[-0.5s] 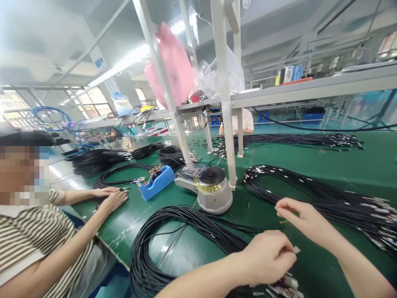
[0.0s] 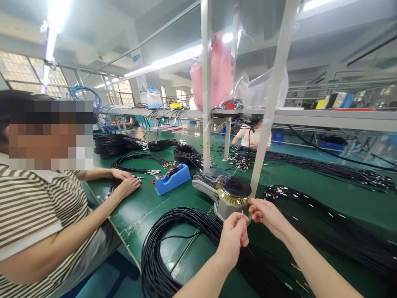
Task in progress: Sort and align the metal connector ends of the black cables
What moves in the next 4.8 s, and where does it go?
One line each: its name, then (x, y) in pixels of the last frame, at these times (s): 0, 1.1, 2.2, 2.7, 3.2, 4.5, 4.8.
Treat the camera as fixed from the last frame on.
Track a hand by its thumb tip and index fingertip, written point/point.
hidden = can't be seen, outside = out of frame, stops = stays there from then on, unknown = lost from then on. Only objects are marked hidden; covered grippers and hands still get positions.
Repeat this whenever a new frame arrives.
black cable with metal connector: (242, 218) (241, 216) (252, 227) (253, 229) stops
small piece of yellow tape: (249, 201) (250, 199) (262, 219) (254, 229) (254, 230) (254, 226) (255, 227)
left hand: (247, 217)/(246, 221) (247, 215)/(247, 221) (257, 227)/(254, 232) (255, 233)/(255, 237) (254, 234)/(255, 240) (259, 231)/(252, 233) (258, 230)/(255, 236)
right hand: (248, 200)/(249, 206) (248, 197)/(252, 203) (261, 220)/(261, 224) (254, 228)/(260, 241) (254, 228)/(260, 240) (258, 225)/(258, 234) (256, 224)/(258, 234)

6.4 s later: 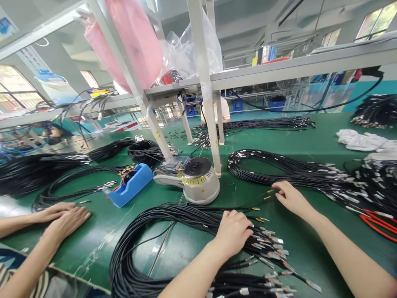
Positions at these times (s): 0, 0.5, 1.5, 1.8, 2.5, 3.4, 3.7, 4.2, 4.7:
black cable with metal connector: hidden (243, 221) (220, 199) (226, 202) (227, 204) (222, 205) (220, 208) (221, 207) (221, 201)
small piece of yellow tape: hidden hidden (226, 182) (227, 205) (227, 206) (224, 205) (222, 205) (223, 206) (222, 200)
left hand: (252, 231)/(256, 231) (234, 225)/(244, 221) (222, 205)/(224, 202) (226, 208)/(229, 208) (228, 208)/(231, 209) (220, 203)/(219, 209) (218, 200)/(222, 211) (220, 201)/(222, 208) (221, 204)/(217, 207)
right hand: (276, 194)/(271, 189) (251, 188)/(250, 190) (225, 180)/(234, 189) (227, 200)/(236, 211) (227, 200)/(238, 211) (226, 202)/(222, 201) (223, 203)/(224, 204) (224, 201)/(226, 204) (224, 199)/(222, 196)

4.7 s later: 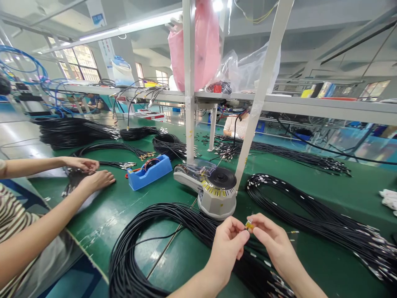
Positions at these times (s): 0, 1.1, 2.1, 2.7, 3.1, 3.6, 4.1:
black cable with metal connector: (249, 228) (254, 246) hidden hidden hidden hidden hidden
black cable with metal connector: hidden hidden (273, 253) (245, 220) (235, 213) (247, 226) (249, 233)
small piece of yellow tape: (250, 227) (255, 245) hidden hidden hidden hidden hidden
small piece of yellow tape: hidden hidden hidden (222, 196) (246, 196) (247, 229) (261, 213)
left hand: (249, 232)/(243, 233) (259, 251)/(249, 258) (272, 259)/(264, 264) (246, 226)/(248, 225) (239, 215)/(236, 220) (254, 230)/(245, 234) (251, 229)/(253, 245)
right hand: (254, 227)/(249, 222) (255, 240)/(254, 247) (281, 241)/(270, 224) (221, 192)/(223, 202) (245, 197)/(249, 211) (250, 225)/(254, 244) (251, 222)/(254, 220)

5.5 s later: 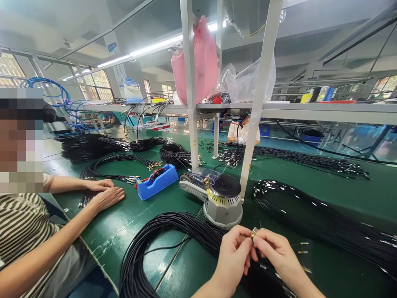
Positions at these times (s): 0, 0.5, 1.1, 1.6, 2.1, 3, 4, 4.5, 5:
black cable with metal connector: (253, 235) (255, 236) (247, 235) (249, 234) (250, 236) (254, 245) (288, 256) hidden hidden
left hand: (254, 236)/(254, 240) (255, 237)/(255, 241) (244, 228)/(241, 242) (253, 239)/(246, 240) (250, 235)/(250, 246) (255, 242)/(253, 259) (266, 269)/(268, 268) (280, 272)/(278, 270) (285, 272)/(280, 270)
right hand: (253, 236)/(257, 254) (253, 236)/(259, 258) (249, 236)/(253, 251) (252, 232)/(253, 244) (252, 230)/(254, 242) (254, 239)/(259, 251) (295, 259)/(291, 266) (302, 275)/(301, 283) (303, 266)/(298, 273)

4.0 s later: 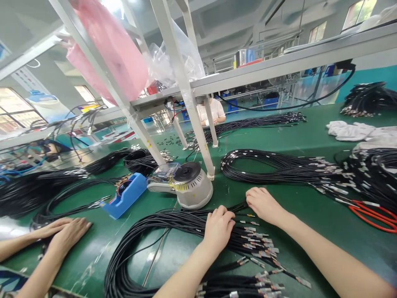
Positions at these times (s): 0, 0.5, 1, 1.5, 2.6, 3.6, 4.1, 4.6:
black cable with metal connector: hidden (248, 210) (245, 206) (198, 185) (194, 200) (211, 203) (212, 206) (217, 210)
small piece of yellow tape: hidden hidden hidden hidden (179, 188) (210, 195) (213, 197) (220, 206)
left hand: (232, 220)/(234, 219) (242, 218)/(242, 217) (244, 216)/(242, 216) (208, 202)/(206, 186) (190, 200)/(198, 201) (210, 202)/(213, 206) (210, 204)/(211, 212) (215, 208)/(214, 215)
right hand: (251, 203)/(250, 210) (256, 212)/(255, 217) (254, 206)/(252, 212) (196, 180)/(195, 186) (176, 187)/(186, 192) (211, 202)/(211, 204) (212, 207)/(214, 206) (219, 206)/(221, 214)

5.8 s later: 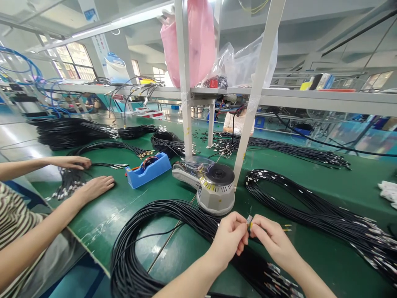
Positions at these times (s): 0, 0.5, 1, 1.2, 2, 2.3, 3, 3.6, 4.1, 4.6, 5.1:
black cable with metal connector: (249, 223) (250, 222) (246, 222) (238, 216) (249, 221) (249, 221) (252, 226) (283, 239) hidden hidden hidden
black cable with metal connector: hidden hidden hidden hidden hidden hidden hidden hidden (273, 222) (263, 224) (250, 227)
small piece of yellow tape: (251, 225) (249, 223) (247, 222) (240, 218) (248, 221) (249, 221) (253, 224) (287, 241) hidden hidden hidden
left hand: (251, 222)/(247, 226) (249, 227)/(249, 229) (244, 215)/(241, 228) (238, 210)/(237, 222) (252, 224)/(246, 228) (250, 222)/(249, 232) (252, 225)/(249, 237) (253, 238)/(257, 227) (263, 253)/(263, 257) (250, 229)/(254, 235) (252, 221)/(253, 244)
right hand: (252, 224)/(254, 239) (251, 223)/(255, 239) (248, 221)/(251, 235) (251, 216)/(252, 227) (252, 218)/(252, 226) (252, 218)/(251, 228) (254, 226)/(248, 225) (268, 214)/(268, 220) (278, 222)/(268, 217) (272, 223)/(269, 227) (252, 221)/(254, 232)

